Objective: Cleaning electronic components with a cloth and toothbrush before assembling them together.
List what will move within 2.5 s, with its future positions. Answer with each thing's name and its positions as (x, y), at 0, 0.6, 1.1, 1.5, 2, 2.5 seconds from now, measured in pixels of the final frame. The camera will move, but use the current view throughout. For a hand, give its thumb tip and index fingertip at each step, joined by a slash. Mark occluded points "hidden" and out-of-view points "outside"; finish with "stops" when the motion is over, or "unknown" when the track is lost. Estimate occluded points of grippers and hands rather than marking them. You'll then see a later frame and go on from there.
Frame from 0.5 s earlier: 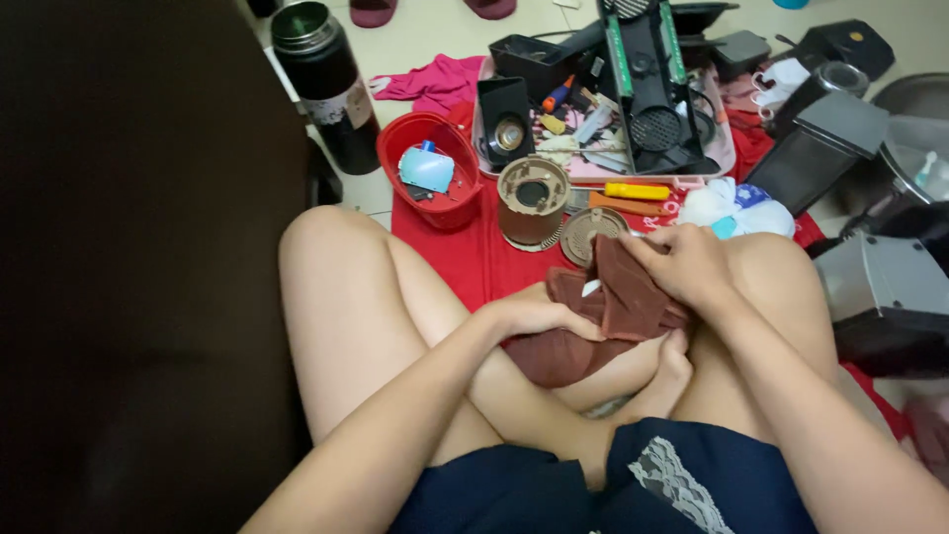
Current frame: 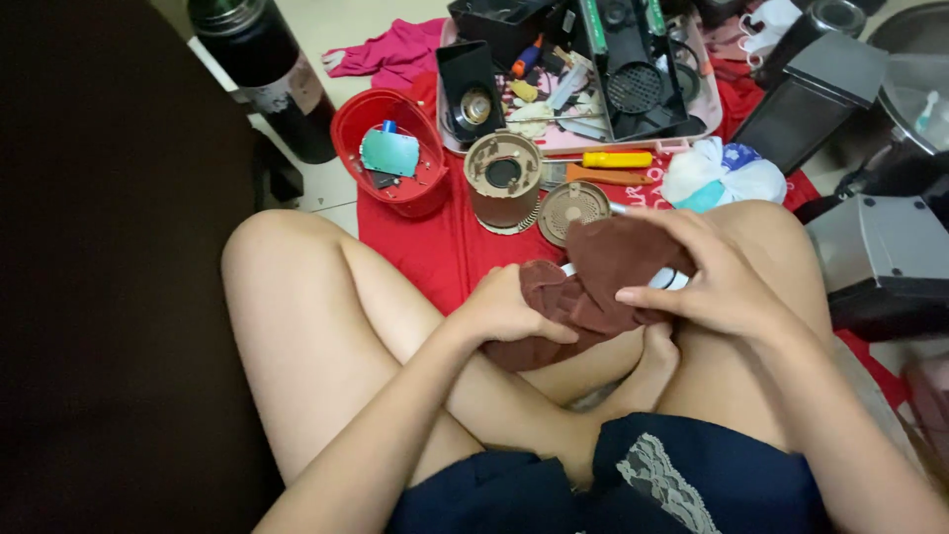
brown cloth: (593, 289) (657, 285) (691, 267) (574, 295) (589, 308) (588, 312)
white round electronic device: (664, 279) (607, 227) (618, 239) hidden hidden hidden
left hand: (568, 339)/(562, 291) (558, 300)/(540, 259) (564, 310)/(542, 298) (581, 321)/(538, 290) (606, 349)/(548, 302) (594, 334)/(559, 301)
right hand: (632, 301)/(627, 217) (729, 282)/(771, 256) (920, 132)/(906, 127) (543, 266)/(560, 247) (596, 234)/(617, 257) (581, 283)/(591, 263)

